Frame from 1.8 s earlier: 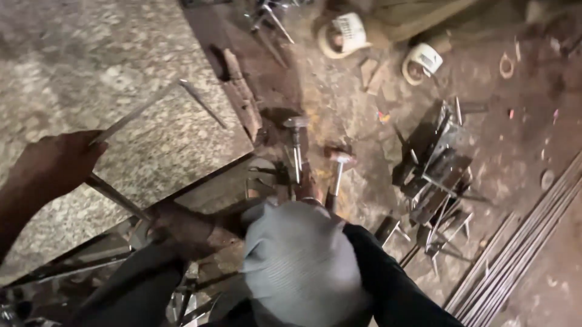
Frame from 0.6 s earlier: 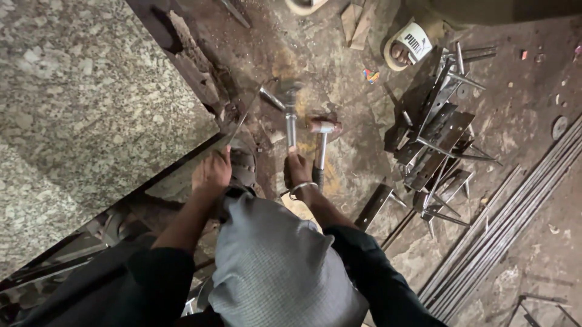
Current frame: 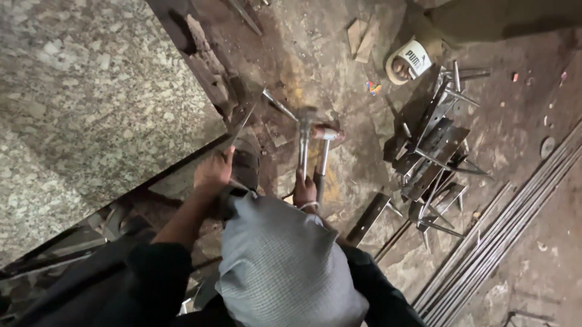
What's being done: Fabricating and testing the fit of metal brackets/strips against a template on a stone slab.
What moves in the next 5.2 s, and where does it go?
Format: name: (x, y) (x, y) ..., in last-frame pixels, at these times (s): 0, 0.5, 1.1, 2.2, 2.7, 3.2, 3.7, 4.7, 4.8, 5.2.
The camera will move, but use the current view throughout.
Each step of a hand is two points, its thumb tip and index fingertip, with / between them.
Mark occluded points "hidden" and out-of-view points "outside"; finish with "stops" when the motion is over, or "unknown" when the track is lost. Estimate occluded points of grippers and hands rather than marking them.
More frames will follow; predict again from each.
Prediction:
U-shaped metal bracket with two legs: (241, 129) (121, 69) (19, 82) outside outside outside outside (111, 167) stops
steel hammer with grey head: (304, 147) (259, 161) stops
left hand: (228, 151)/(222, 154) (97, 103)/(70, 105) outside (17, 192)/outside (30, 191)/(17, 185) outside (4, 186)/(10, 208) outside stops
right hand: (299, 170)/(298, 182) (257, 117)/(267, 105) (155, 92)/(150, 79) (138, 112)/(104, 75) (138, 111)/(106, 75) (132, 105)/(104, 69) (94, 61)/(86, 53) (135, 65)/(94, 48) stops

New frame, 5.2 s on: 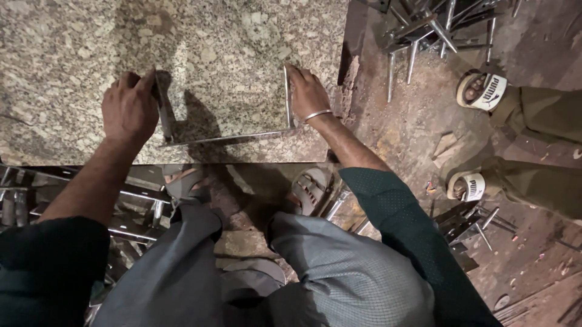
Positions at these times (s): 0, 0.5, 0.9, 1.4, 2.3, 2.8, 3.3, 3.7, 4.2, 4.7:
U-shaped metal bracket with two legs: (230, 137) (231, 138) (231, 139) (234, 135) (201, 68) (267, 93) (364, 146) (347, 149) (352, 149) (301, 91)
steel hammer with grey head: (337, 204) (337, 204) (337, 204) (337, 204) (337, 204) (337, 204) (353, 209) (401, 192) (391, 184) (361, 209)
left hand: (151, 92)/(152, 73) (152, 92)/(154, 72) (149, 93)/(153, 70) (150, 93)/(150, 72) (193, 115)/(170, 115) (246, 114)/(236, 108) (349, 165)/(334, 161) (332, 169)/(313, 168) (339, 167)/(321, 167) (270, 106)/(255, 98)
right hand: (298, 88)/(287, 62) (298, 89)/(288, 62) (295, 89)/(288, 61) (296, 85)/(290, 61) (269, 164)/(267, 164) (328, 228)/(341, 220) (337, 235)/(341, 236) (379, 211)/(370, 218) (373, 199)/(364, 204) (355, 172)/(365, 165)

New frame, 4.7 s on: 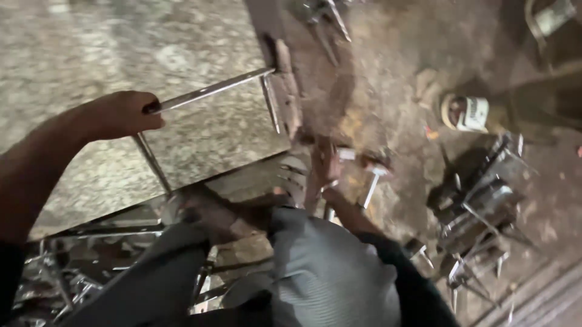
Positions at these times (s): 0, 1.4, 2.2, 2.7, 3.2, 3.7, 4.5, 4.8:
U-shaped metal bracket with two legs: (200, 94) (116, 54) (125, 52) (177, 154) (182, 161) (182, 161) (168, 124) (180, 124)
left hand: (166, 122)/(155, 119) (118, 159)/(102, 140) (115, 133)/(106, 141) (91, 142)/(87, 157) (92, 129)/(87, 135) (93, 143)/(89, 130) (107, 139)/(105, 141) (125, 143)/(124, 143)
right hand: (312, 150)/(322, 139) (229, 121)/(218, 88) (222, 104)/(212, 74) (232, 87)/(232, 83) (226, 88)/(209, 67) (230, 92)/(208, 71) (229, 102)/(231, 96) (235, 109)/(237, 104)

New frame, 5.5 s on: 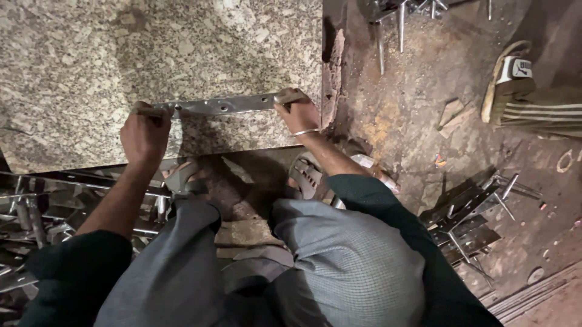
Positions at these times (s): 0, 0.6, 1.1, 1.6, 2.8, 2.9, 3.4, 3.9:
U-shaped metal bracket with two legs: (223, 105) (223, 105) (226, 105) (227, 106) (435, 187) (486, 206) hidden hidden
left hand: (168, 109)/(154, 115) (170, 113)/(150, 112) (169, 115)/(156, 111) (161, 121)/(154, 120) unknown
right hand: (276, 104)/(281, 97) (278, 107)/(282, 98) (279, 107)/(287, 101) (284, 108)/(291, 103) (465, 189)/(464, 191) (489, 215)/(496, 220) (443, 147)/(463, 136) (268, 14)/outside

